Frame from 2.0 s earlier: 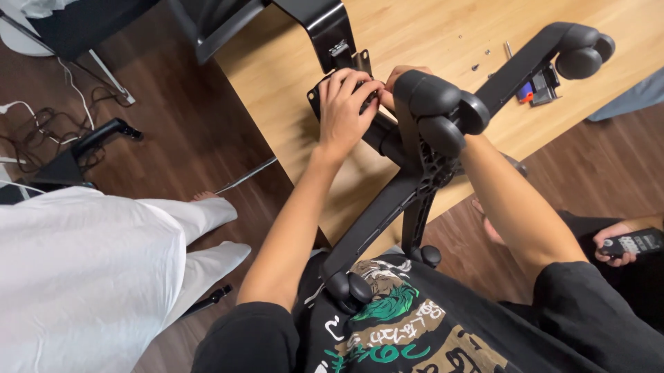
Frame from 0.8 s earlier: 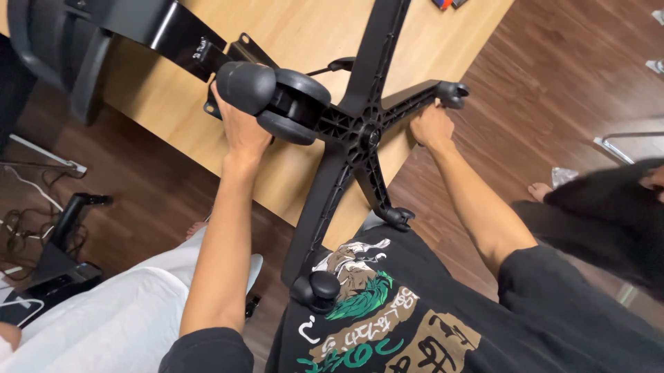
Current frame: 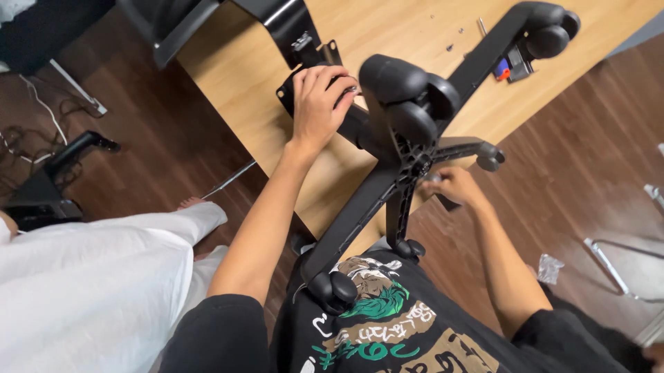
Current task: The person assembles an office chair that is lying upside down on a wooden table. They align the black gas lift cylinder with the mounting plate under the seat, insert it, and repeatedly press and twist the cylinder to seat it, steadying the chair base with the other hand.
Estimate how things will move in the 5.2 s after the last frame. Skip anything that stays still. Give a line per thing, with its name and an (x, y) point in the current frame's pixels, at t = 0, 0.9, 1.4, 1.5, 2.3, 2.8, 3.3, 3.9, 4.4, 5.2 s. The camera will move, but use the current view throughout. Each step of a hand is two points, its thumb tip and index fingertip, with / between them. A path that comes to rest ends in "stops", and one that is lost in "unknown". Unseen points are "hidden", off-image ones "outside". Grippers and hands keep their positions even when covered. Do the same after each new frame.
black office chair with wheeled base: (389, 150) (395, 140) (389, 139) (391, 140) (394, 133) (406, 130) (410, 131) (404, 126) (401, 128) (392, 126)
black cylindrical tension knob: (448, 199) (411, 140) (371, 78) (376, 79) (385, 83) (389, 85) (384, 84) (385, 86) (387, 88) (376, 79)
small round black spring cap: (434, 178) (343, 66) (344, 69) (347, 71) (357, 74) (360, 72) (353, 67) (355, 72) (355, 81) (350, 78)
left hand: (354, 95)/(351, 85) (346, 75)/(341, 61) (339, 69)/(332, 45) (340, 73)/(326, 45) (268, 53)/(264, 42) (297, 45)/(303, 29) (306, 45)/(313, 48) (327, 71)/(311, 29) (314, 42)/(300, 19) (339, 72)/(253, 9)
right hand: (428, 185)/(434, 181) (344, 65)/(345, 65) (348, 61)/(349, 67) (351, 60)/(351, 67) (362, 66)/(361, 70) (365, 64)/(365, 71) (357, 56)/(355, 63) (359, 63)/(355, 65) (363, 75)/(358, 74) (356, 80)/(350, 72)

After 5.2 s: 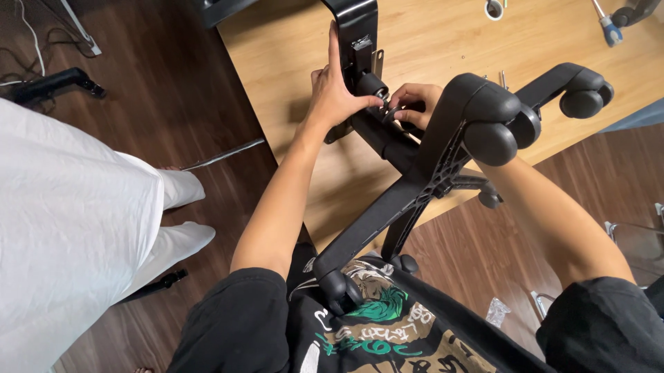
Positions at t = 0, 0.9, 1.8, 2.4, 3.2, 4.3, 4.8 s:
black office chair with wheeled base: (415, 166) (418, 167) (419, 164) (419, 168) (420, 163) (426, 164) (429, 166)
black cylindrical tension knob: (413, 121) (412, 120) (415, 121) (409, 131) (409, 101) (402, 102) (399, 101)
small round black spring cap: (390, 113) (388, 105) (391, 99) (395, 99) hidden hidden hidden
left hand: (381, 105)/(330, 24) (377, 89)/(345, 35) (389, 109)/(332, 31) (391, 110)/(334, 29) (387, 108)/(333, 30) (377, 95)/(342, 31) (374, 90)/(351, 38)
right hand: (396, 117)/(392, 108) (397, 103)/(401, 97) (400, 98)/(402, 92) (404, 115)/(399, 96) (390, 120)/(406, 82) (405, 90)/(395, 92) (393, 96)/(396, 86)

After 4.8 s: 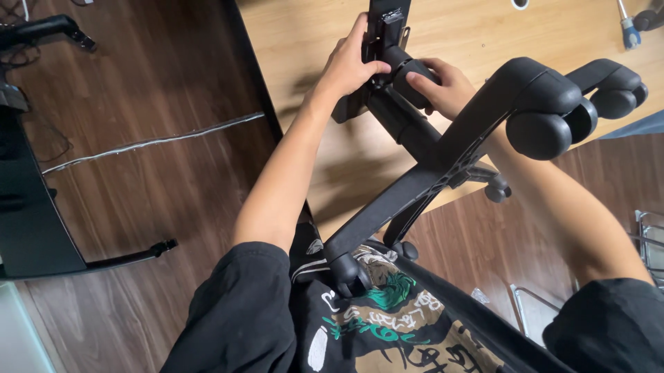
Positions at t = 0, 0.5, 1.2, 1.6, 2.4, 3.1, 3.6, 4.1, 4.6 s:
left hand: (388, 70)/(369, 10) (385, 44)/(374, 26) (386, 47)/(372, 22) (386, 45)/(371, 21) (403, 88)/outside (400, 87)/outside (402, 90)/outside (397, 75)/(356, 2) (396, 60)/outside
right hand: (411, 76)/(413, 67) (401, 102)/(404, 60) (408, 97)/(402, 77) (396, 96)/(412, 67) (398, 105)/(423, 59) (429, 68)/(408, 80) (419, 98)/(423, 73) (432, 83)/(426, 76) (430, 112)/(404, 95)

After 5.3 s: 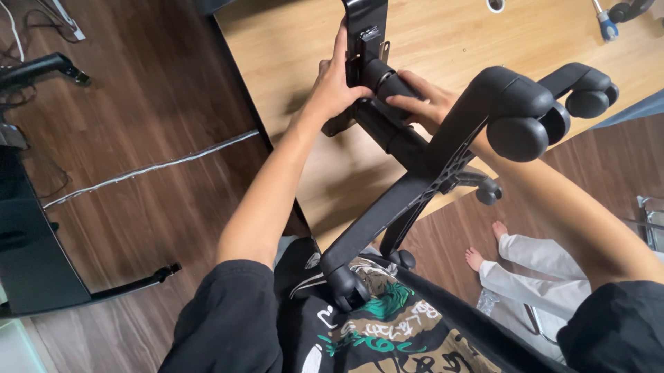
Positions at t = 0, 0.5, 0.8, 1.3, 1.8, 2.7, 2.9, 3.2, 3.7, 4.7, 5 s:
left hand: (372, 95)/(342, 18) (384, 67)/(338, 20) (378, 75)/(339, 23) (385, 77)/(342, 22) (387, 79)/(343, 20) (385, 77)/(344, 20) (388, 75)/(342, 21) (372, 75)/(344, 23) (369, 71)/(343, 24) (377, 66)/(345, 22) (375, 68)/(343, 24)
right hand: (415, 119)/(393, 103) (407, 109)/(423, 82) (425, 107)/(396, 99) (406, 125)/(396, 92) (422, 93)/(423, 83) (407, 105)/(419, 72) (425, 102)/(403, 90) (427, 97)/(408, 82) (418, 112)/(400, 97) (424, 88)/(418, 75) (415, 98)/(421, 85)

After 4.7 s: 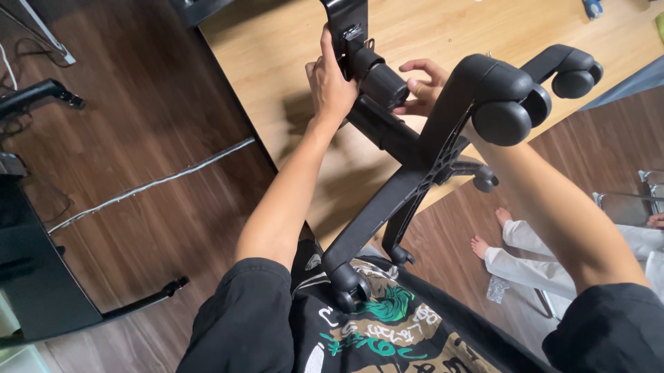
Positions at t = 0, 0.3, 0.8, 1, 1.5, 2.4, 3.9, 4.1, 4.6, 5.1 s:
right hand: (409, 83)/(402, 70) (401, 93)/(405, 80) (408, 84)/(413, 83) (409, 103)/(393, 78) (398, 100)/(409, 85) (407, 91)/(401, 73) (408, 90)/(394, 76) (406, 89)/(407, 76) (409, 100)/(380, 94) (399, 96)/(409, 74)

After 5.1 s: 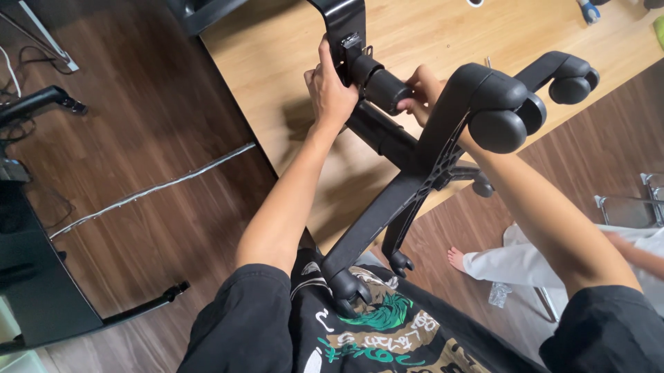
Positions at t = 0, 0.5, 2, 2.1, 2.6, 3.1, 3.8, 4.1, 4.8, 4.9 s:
left hand: (356, 75)/(325, 35) (360, 72)/(325, 35) (359, 74)/(327, 34) (359, 73)/(326, 34) (358, 71)/(325, 33) (359, 75)/(328, 31) (356, 80)/(327, 35) (380, 87)/(322, 25) (373, 99)/(326, 25) (371, 98)/(325, 26)
right hand: (400, 102)/(410, 79) (411, 98)/(381, 99) (399, 117)/(390, 89) (401, 111)/(388, 90) (397, 109)/(401, 84) (402, 99)/(401, 81) (402, 96)/(402, 74) (405, 95)/(408, 79) (408, 93)/(408, 74) (408, 93)/(403, 70)

